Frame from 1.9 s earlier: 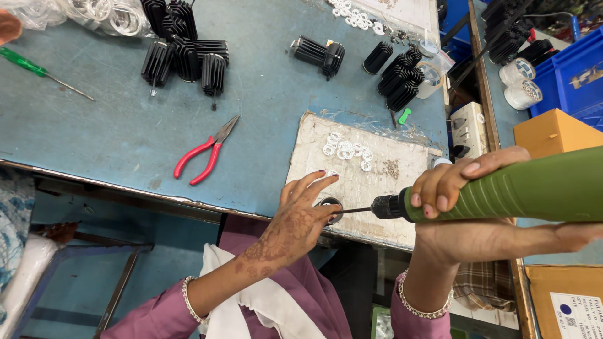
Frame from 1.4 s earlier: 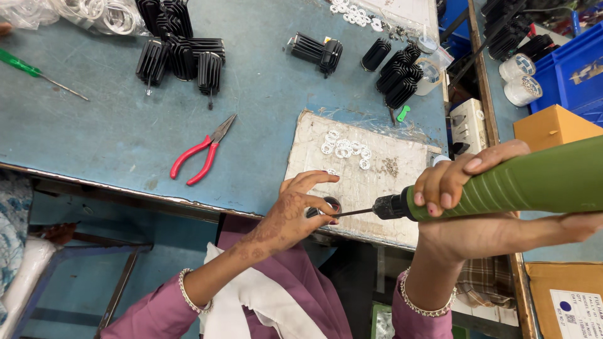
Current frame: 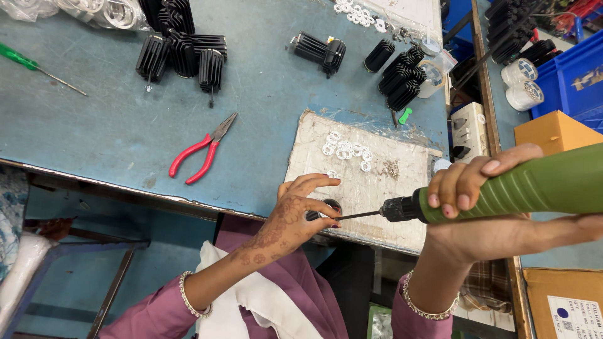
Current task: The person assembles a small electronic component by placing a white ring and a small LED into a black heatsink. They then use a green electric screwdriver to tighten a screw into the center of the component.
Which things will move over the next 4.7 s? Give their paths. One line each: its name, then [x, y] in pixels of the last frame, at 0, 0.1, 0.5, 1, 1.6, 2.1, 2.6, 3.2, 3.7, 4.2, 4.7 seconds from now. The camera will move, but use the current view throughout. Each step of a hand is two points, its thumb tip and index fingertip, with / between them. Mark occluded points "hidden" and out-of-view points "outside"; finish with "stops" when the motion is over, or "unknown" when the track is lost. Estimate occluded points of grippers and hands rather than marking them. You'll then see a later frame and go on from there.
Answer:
green electric screwdriver: [509, 188] [508, 188] [506, 185] [508, 182] [510, 183] [510, 181] [507, 183] [501, 171] [493, 166] [488, 165] [486, 168]
left hand: [336, 228]/[336, 224] [337, 228]/[337, 223] [333, 231]/[333, 223] [331, 227]/[333, 224] [334, 226]/[338, 219] [334, 226]/[332, 223] [334, 234]/[338, 218] [319, 242]/[326, 215] [320, 240]/[324, 223] stops
right hand: outside/[488, 197] outside/[484, 198] outside/[481, 196] [599, 235]/[478, 194] outside/[483, 193] [601, 229]/[480, 192] [600, 230]/[480, 191] [583, 215]/[470, 180] [568, 210]/[452, 175] [551, 208]/[439, 174] [560, 215]/[437, 177]

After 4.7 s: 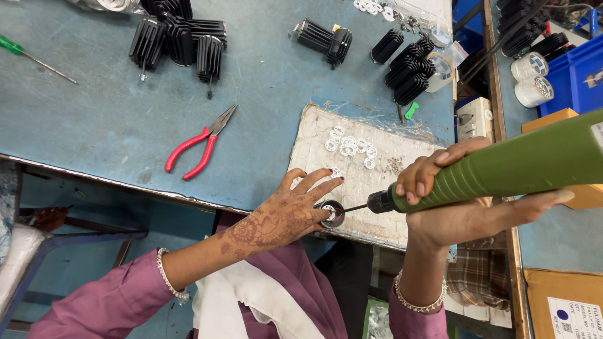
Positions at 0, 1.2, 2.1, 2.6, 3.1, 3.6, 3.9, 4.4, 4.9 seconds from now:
green electric screwdriver: [496, 169] [516, 171] [555, 156] [561, 157] [562, 159] [541, 166] [533, 166] stops
black heatsink with LED: [330, 214] [328, 210] [319, 207] [322, 205] stops
left hand: [320, 236]/[325, 218] [330, 217]/[345, 202] [330, 212]/[328, 204] [332, 212]/[339, 191] [334, 211]/[341, 185] [333, 213]/[341, 181] [329, 210]/[342, 182] [331, 213]/[348, 178] [332, 211]/[344, 173]
right hand: [573, 221]/[443, 177] [601, 236]/[471, 179] [599, 207]/[467, 158] outside/[468, 162] outside/[472, 167] outside/[480, 172] outside/[480, 174] outside/[475, 173] outside/[472, 172]

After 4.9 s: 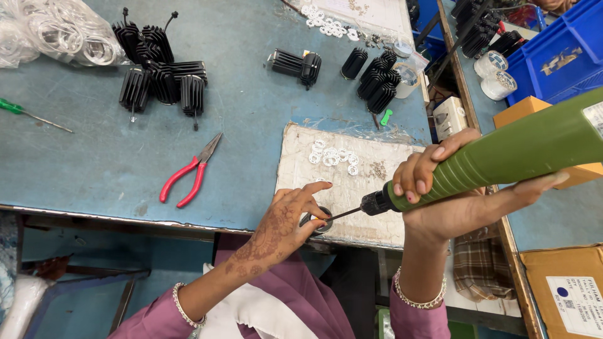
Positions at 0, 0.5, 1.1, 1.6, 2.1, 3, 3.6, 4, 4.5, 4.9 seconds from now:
green electric screwdriver: [490, 157] [469, 150] [437, 136] [436, 139] [498, 156] [467, 157] [459, 162] [458, 169] [465, 166] [470, 183]
black heatsink with LED: [318, 220] [301, 224] [275, 217] [287, 220] [312, 222] [323, 227] [324, 228] [325, 228] [323, 225] [322, 224]
left hand: [324, 225]/[330, 186] [298, 232]/[298, 197] [271, 215]/[270, 204] [283, 212]/[281, 194] [321, 224]/[318, 199] [322, 254]/[320, 227] [320, 251]/[320, 232] [320, 251]/[321, 233] [317, 245]/[316, 228] [318, 244]/[317, 225]
right hand: [563, 195]/[441, 169] [508, 197]/[399, 164] [477, 168]/[377, 164] [469, 166]/[375, 157] [545, 192]/[427, 170] [521, 196]/[418, 178] [500, 208]/[413, 175] [507, 221]/[408, 174] [499, 217]/[404, 176] [486, 241]/[404, 181]

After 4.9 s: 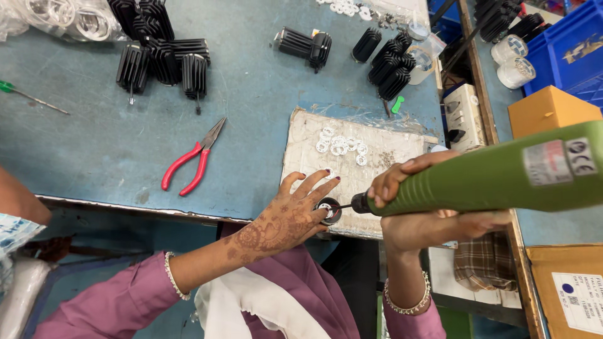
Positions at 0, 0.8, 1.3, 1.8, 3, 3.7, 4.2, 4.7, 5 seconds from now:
green electric screwdriver: [490, 178] [462, 130] [465, 132] [470, 139] [475, 171] [473, 171] [472, 163] [469, 154] [460, 161]
right hand: [504, 240]/[416, 172] [489, 180]/[398, 151] [483, 188]/[395, 150] [481, 195]/[399, 155] [549, 217]/[440, 178] [515, 226]/[426, 174] [540, 217]/[421, 174] [526, 194]/[411, 168] [514, 212]/[407, 174]

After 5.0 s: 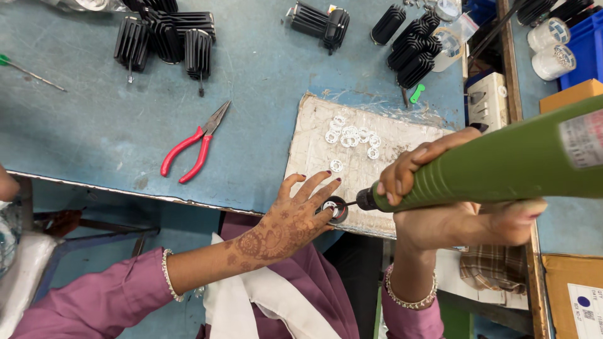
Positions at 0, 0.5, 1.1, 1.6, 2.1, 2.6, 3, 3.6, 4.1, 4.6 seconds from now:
green electric screwdriver: [492, 164] [502, 147] [498, 150] [510, 146] [508, 159] [508, 171] [506, 174] [505, 174] [500, 154] [491, 159]
black heatsink with LED: [333, 210] [331, 203] stops
left hand: [329, 229]/[335, 209] [329, 223]/[328, 204] [329, 224]/[332, 204] [326, 218]/[324, 201] [327, 220]/[327, 202] [327, 222]/[326, 205] [327, 222]/[328, 203] [323, 222]/[325, 204] [325, 217]/[324, 199] [325, 220]/[324, 204]
right hand: [552, 227]/[427, 172] [541, 203]/[428, 151] [520, 214]/[426, 156] [542, 185]/[446, 151] [554, 215]/[442, 163] [568, 236]/[447, 170] [565, 240]/[445, 169] [540, 241]/[439, 168] [522, 215]/[428, 152] [514, 217]/[419, 153]

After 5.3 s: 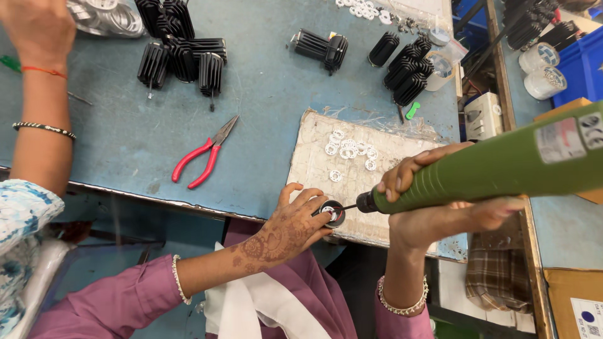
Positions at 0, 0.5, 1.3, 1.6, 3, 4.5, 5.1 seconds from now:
green electric screwdriver: [490, 167] [494, 151] [555, 164] [543, 180] [495, 194] [584, 159] [584, 159]
black heatsink with LED: [330, 214] [329, 210] [327, 206] [327, 209] [327, 232] [327, 198] hidden
clear plastic bag of rings: [104, 17] [104, 17] [104, 17] [104, 17] [104, 17] [104, 17] [243, 113]
left hand: [329, 232]/[328, 216] [327, 228]/[328, 211] [327, 225]/[321, 189] [327, 231]/[322, 185] [323, 246]/[335, 216] [331, 218]/[318, 176] [233, 103]/[212, 66]
right hand: [509, 222]/[428, 168] [507, 199]/[419, 153] outside/[514, 171] outside/[506, 188] [569, 234]/[499, 202] [478, 211]/[544, 200] [230, 102]/[224, 65]

